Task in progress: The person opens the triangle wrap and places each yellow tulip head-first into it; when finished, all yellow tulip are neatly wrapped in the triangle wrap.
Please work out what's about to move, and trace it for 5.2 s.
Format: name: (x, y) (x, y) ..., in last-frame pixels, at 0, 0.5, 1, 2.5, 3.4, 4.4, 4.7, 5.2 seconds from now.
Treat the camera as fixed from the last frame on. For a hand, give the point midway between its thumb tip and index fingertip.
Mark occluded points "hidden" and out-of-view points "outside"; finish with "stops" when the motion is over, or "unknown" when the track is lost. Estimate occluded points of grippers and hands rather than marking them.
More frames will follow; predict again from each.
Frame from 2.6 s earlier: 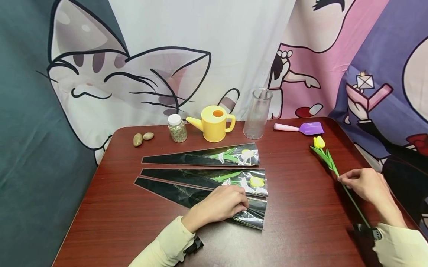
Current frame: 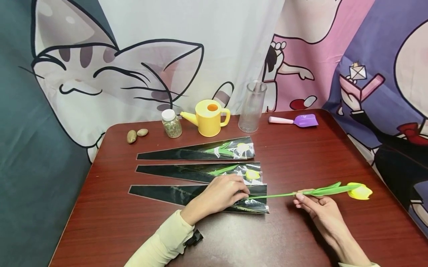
yellow tulip with green stem: (302, 194) (275, 195) (266, 196) (266, 198) (265, 198) (250, 201) (247, 202) (245, 202)
right hand: (299, 196) (273, 198) (266, 201) (301, 200) (298, 200) (274, 203) (267, 203) (264, 204)

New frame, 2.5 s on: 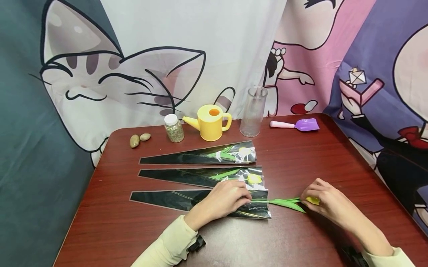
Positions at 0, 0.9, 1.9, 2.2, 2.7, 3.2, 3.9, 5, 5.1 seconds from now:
yellow tulip with green stem: (267, 202) (266, 201) (251, 205) (248, 205) (247, 206) stops
right hand: (303, 204) (300, 204) (276, 207) (269, 207) (265, 207) (269, 209) (288, 208) (286, 213) (285, 213)

